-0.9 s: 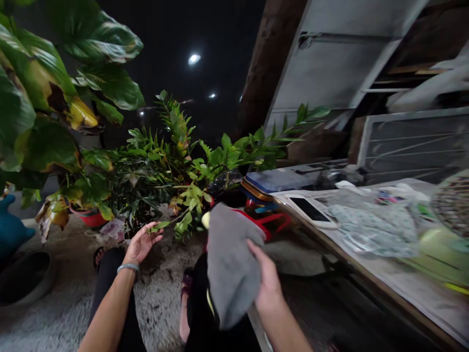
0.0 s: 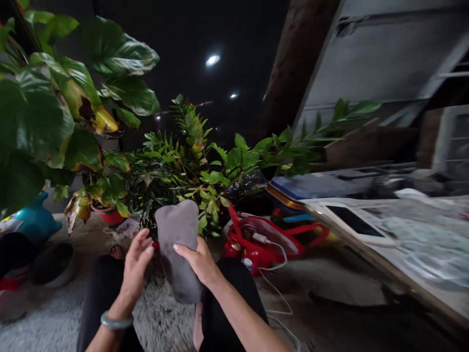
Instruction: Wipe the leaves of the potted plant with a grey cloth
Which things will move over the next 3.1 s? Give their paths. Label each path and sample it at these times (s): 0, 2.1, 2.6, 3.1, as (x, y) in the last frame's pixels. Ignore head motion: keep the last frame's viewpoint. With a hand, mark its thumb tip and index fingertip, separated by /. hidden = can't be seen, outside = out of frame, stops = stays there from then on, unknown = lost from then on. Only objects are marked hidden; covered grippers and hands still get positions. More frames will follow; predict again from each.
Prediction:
grey cloth: (180, 249) (134, 203) (135, 225) (148, 223)
left hand: (149, 244)/(144, 230) (130, 196)/(131, 196) (130, 211)/(134, 213) (146, 213)/(146, 212)
right hand: (172, 247)/(173, 240) (167, 215)/(170, 221) (171, 215)/(173, 221) (172, 216)/(174, 222)

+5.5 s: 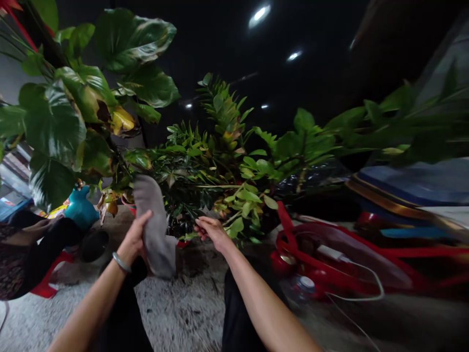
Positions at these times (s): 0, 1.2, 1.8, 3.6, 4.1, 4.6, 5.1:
grey cloth: (155, 227) (185, 224) (179, 237) (167, 269) (173, 254) (184, 228) (186, 219)
left hand: (161, 222)/(162, 225) (191, 215)/(189, 214) (190, 220)/(190, 220) (167, 244)/(166, 241) (172, 232)/(168, 228) (193, 213)/(190, 213) (191, 213)/(188, 211)

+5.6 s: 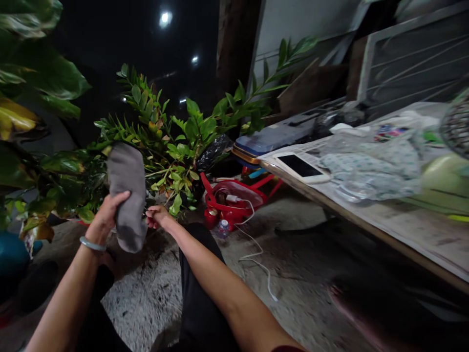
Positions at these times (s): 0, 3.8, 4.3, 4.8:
grey cloth: (128, 196) (81, 234) (84, 222) (119, 206)
left hand: (130, 197)/(130, 196) (94, 222)/(104, 219) unknown
right hand: (144, 214)/(146, 217) (72, 230)/(81, 224) (76, 222)/(87, 215) (112, 195)/(121, 191)

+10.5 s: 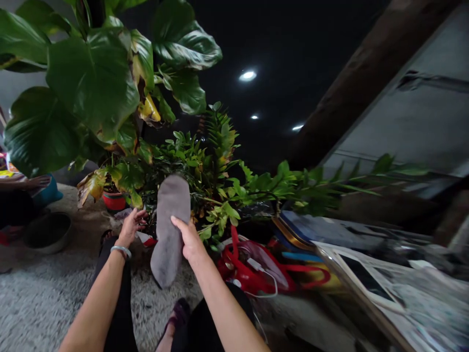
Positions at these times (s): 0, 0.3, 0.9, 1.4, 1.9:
grey cloth: (170, 230) (183, 226) (187, 233) (183, 249) (162, 268)
right hand: (168, 217)/(170, 217) (185, 215)/(187, 210) (198, 209)/(195, 209) (196, 219)/(191, 222) (164, 232)/(162, 235)

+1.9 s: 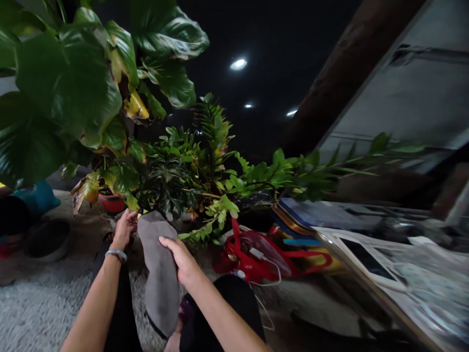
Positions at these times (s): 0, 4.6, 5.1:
grey cloth: (161, 272) (176, 200) (166, 203)
left hand: (129, 209)/(138, 213) (178, 192)/(176, 191) (170, 198)/(166, 190)

